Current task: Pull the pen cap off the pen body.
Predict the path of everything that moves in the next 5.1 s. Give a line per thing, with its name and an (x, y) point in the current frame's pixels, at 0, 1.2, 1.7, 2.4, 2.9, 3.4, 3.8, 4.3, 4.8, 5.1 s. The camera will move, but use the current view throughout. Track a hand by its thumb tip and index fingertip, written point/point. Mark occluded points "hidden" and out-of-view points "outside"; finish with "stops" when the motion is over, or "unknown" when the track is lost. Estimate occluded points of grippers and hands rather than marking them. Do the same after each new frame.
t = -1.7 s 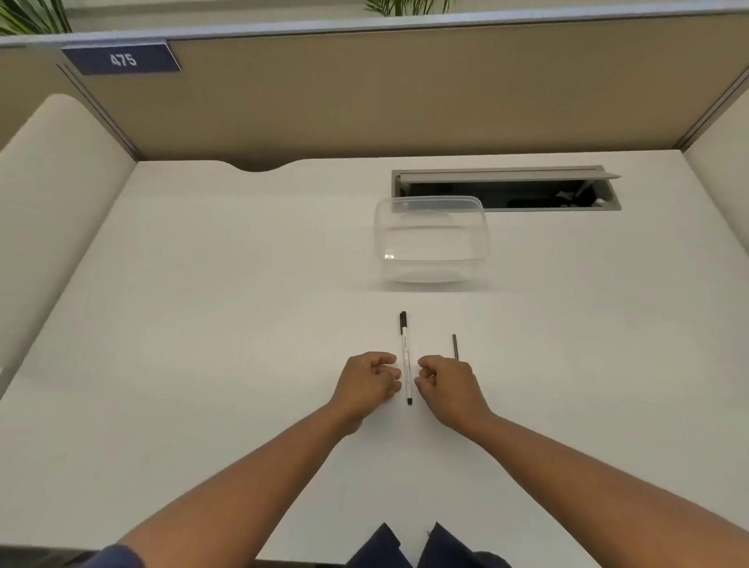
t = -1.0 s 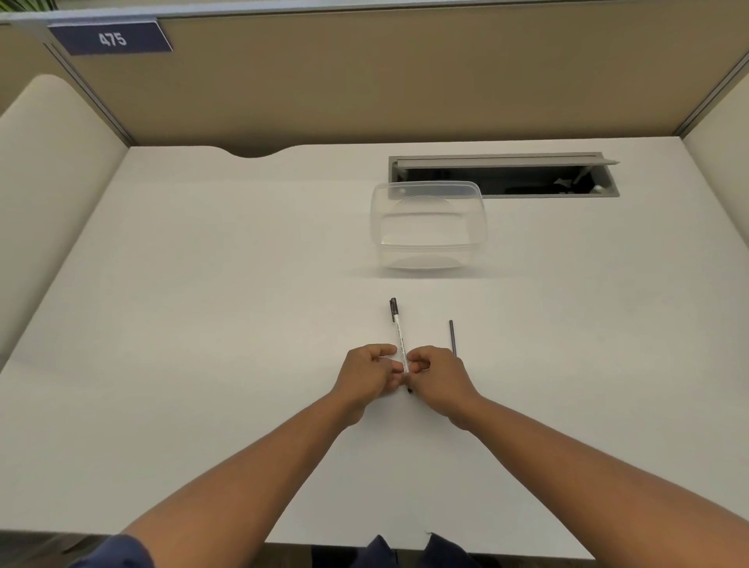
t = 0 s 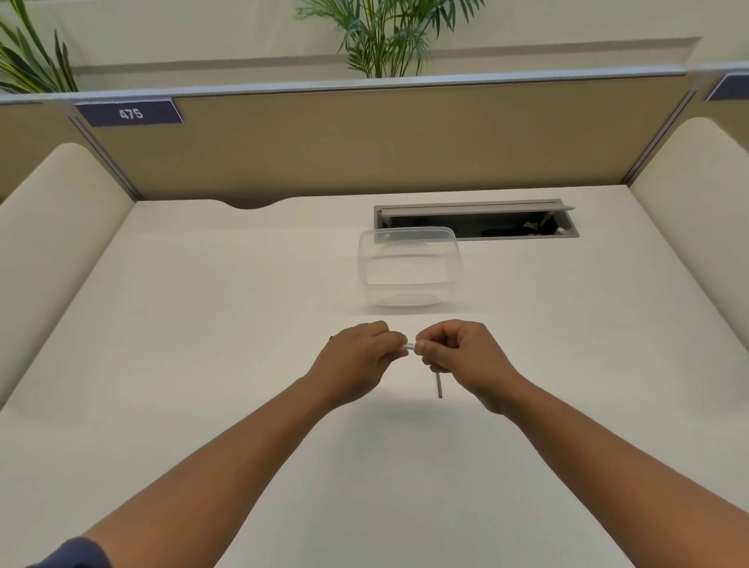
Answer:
white pen body with black end: (405, 347) (375, 315) (378, 316) (378, 312) (433, 349) (393, 306) (398, 309) (430, 337) (385, 311) (427, 344)
left hand: (401, 347)/(401, 344) (407, 327)/(412, 319) (409, 330)/(410, 331) (415, 326)/(413, 329) (431, 342)/(423, 361) (427, 322)/(424, 324) (430, 319)/(426, 336) (425, 331)/(413, 352) (422, 318)/(408, 333) (422, 337)/(413, 359)
right hand: (422, 344)/(420, 347) (427, 341)/(440, 360) (433, 339)/(457, 363) (436, 338)/(450, 362) (450, 353)/(466, 361) (448, 333)/(458, 349) (450, 322)/(469, 352) (445, 337)/(457, 341) (439, 323)/(446, 344) (440, 347)/(453, 360)

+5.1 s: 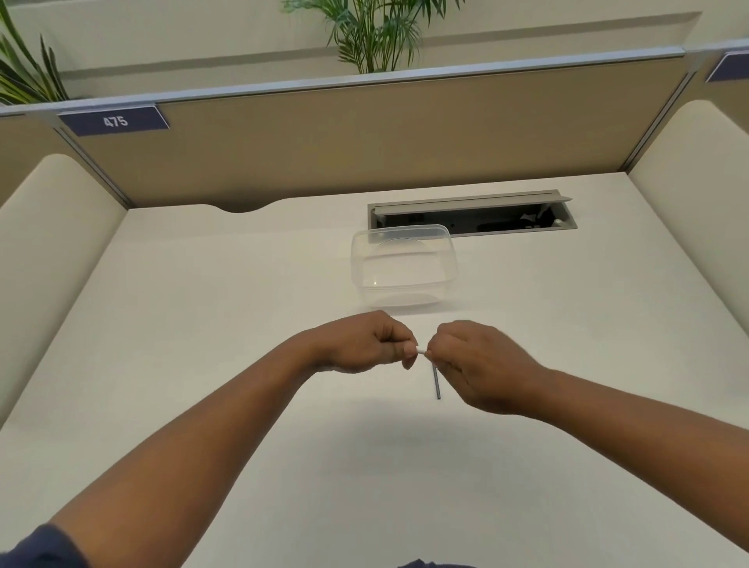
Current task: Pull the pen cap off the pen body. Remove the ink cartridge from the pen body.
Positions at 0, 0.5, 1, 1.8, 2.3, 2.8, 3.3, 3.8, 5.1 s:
white pen body with black end: (419, 350) (378, 326) (420, 350) (378, 353) (376, 344) (376, 349) (423, 363) (377, 349) (392, 354)
short black pen cap: hidden hidden hidden hidden hidden hidden hidden (431, 354) (463, 365)
left hand: (414, 343)/(406, 366) (419, 336)/(407, 345) (416, 343)/(412, 365) (417, 353)/(415, 370) (419, 348)/(410, 359) (418, 356)/(404, 366) (415, 357)/(408, 375) (409, 346)/(403, 364) (402, 352)/(416, 348)
right hand: (432, 353)/(447, 365) (436, 341)/(431, 359) (436, 351)/(439, 357) (437, 361)/(440, 373) (436, 348)/(436, 381) (433, 350)/(433, 386) (439, 357)/(446, 383) (444, 352)/(432, 360) (470, 377)/(469, 379)

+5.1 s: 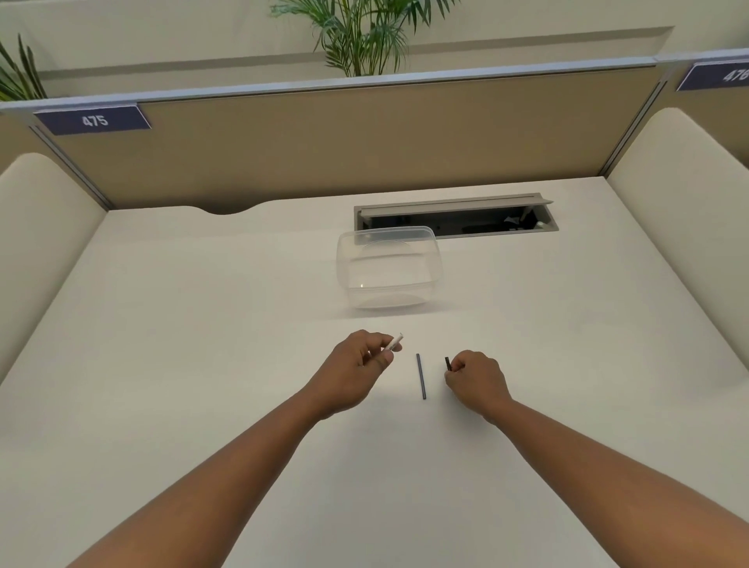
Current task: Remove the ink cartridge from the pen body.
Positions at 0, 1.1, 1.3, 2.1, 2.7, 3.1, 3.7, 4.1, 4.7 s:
white pen body with black end: (377, 354) (366, 373) (368, 376) (375, 369) (413, 356) (414, 357) (407, 357) (411, 361) (405, 350)
left hand: (387, 351)/(401, 347) (377, 353)/(390, 350) (377, 355)/(388, 351) (359, 348)/(363, 348) (397, 383)/(391, 382) (378, 398)/(368, 357) (370, 411)/(362, 356) (370, 410)/(362, 356) (380, 401)/(368, 358)
right hand: (456, 376)/(454, 378) (453, 375)/(455, 370) (444, 372)/(443, 370) (397, 382)/(393, 383) (408, 355)/(413, 349) (409, 359)/(408, 350) (406, 356)/(407, 361) (411, 361)/(410, 366) (400, 349)/(408, 351)

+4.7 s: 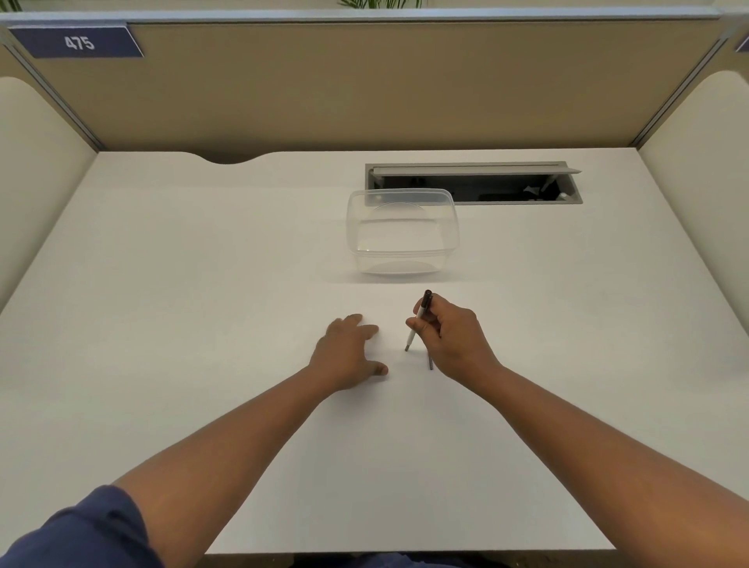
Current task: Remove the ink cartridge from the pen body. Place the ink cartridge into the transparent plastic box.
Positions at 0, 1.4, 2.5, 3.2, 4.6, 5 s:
white pen body with black end: (418, 320) (372, 311) (368, 341) (364, 337) (368, 326) (379, 318)
dark ink cartridge: (407, 348) hidden (412, 354) (414, 339) (405, 228) (395, 240)
left hand: (387, 369)/(375, 326) (407, 344)/(402, 342) (352, 343)/(370, 338) (357, 341)/(366, 335) (361, 328)/(370, 332) (369, 318)/(380, 316)
right hand: (413, 319)/(421, 321) (400, 348)/(404, 351) (420, 357)/(427, 365) (416, 352)/(419, 350) (420, 233)/(413, 233) (415, 237)/(404, 241)

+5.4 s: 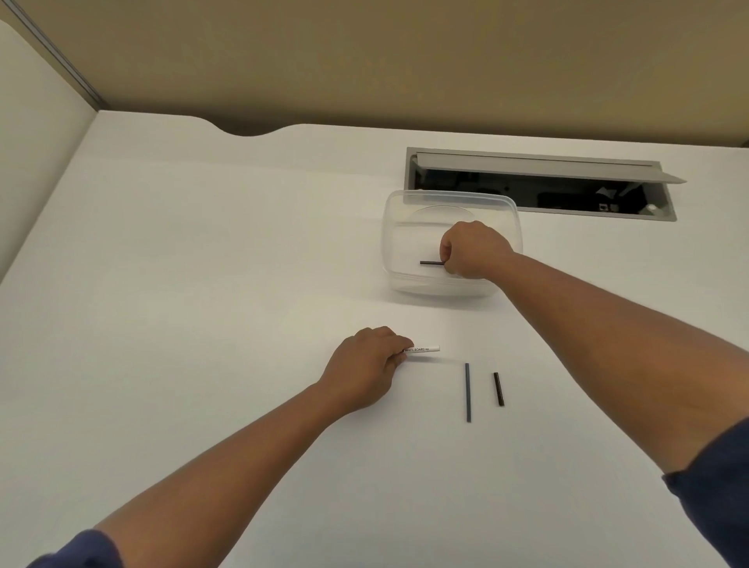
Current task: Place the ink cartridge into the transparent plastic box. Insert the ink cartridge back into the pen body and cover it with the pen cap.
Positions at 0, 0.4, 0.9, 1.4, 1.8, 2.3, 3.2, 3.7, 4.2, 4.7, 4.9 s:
white pen body with black end: (410, 350) (406, 347) (408, 367) (404, 393) (399, 404) (395, 401) (401, 395) (409, 388) stops
blue-gray ink cartridge: (468, 392) (468, 392) (468, 392) (474, 403) (463, 415) (453, 420) (463, 410) hidden hidden hidden hidden
left hand: (398, 350)/(411, 345) (394, 348)/(408, 344) (396, 373)/(408, 373) (391, 399)/(403, 395) (385, 411)/(400, 407) (383, 407)/(397, 402) (388, 399)/(404, 396) (404, 399)/(418, 389) (409, 394)/(422, 386) (409, 401)/(421, 396) (406, 401)/(419, 396)
right hand: (458, 264)/(447, 267) (458, 249)/(452, 244) (486, 351)/(478, 348) (473, 413)/(484, 417) (484, 430)/(483, 438) (476, 429)/(469, 427) (488, 404)/(479, 397) (481, 404)/(484, 384) (513, 407)/(511, 394) (498, 407)/(514, 414) (503, 406)/(511, 414)

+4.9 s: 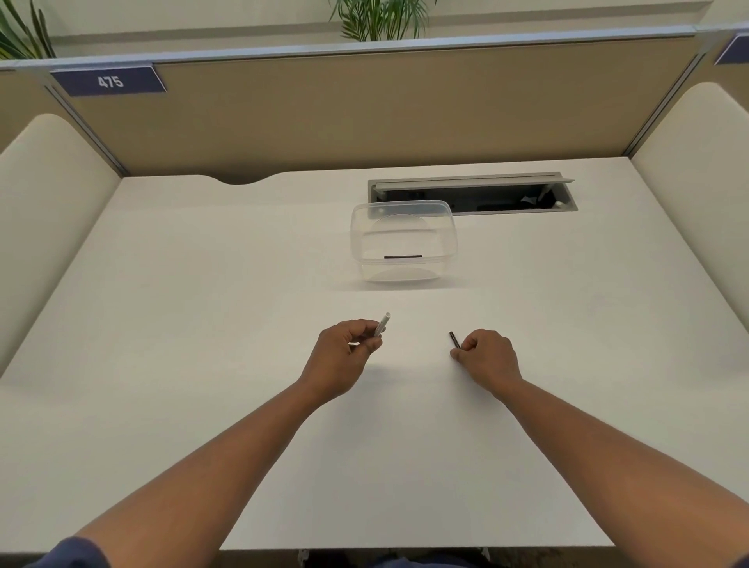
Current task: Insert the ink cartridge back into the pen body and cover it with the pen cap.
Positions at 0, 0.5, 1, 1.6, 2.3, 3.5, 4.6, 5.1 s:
white pen body with black end: (378, 330) (377, 329) (380, 328) (376, 336) (382, 341) (396, 346) (392, 348) (402, 349)
short black pen cap: (455, 341) (422, 320) (405, 315) (413, 327) (416, 338) (422, 343) (416, 344) (422, 348)
left hand: (375, 340)/(384, 335) (375, 338)/(384, 334) (375, 339)/(384, 333) (368, 342)/(381, 334) (372, 344)/(384, 336) (391, 343)/(393, 362) (394, 343)/(392, 370) (397, 344)/(393, 367)
right hand: (458, 353)/(465, 358) (427, 331)/(436, 334) (418, 322)/(417, 320) (429, 327)/(421, 327) (428, 334)/(421, 337) (419, 348)/(419, 337) (418, 344)/(412, 340) (421, 337)/(425, 363)

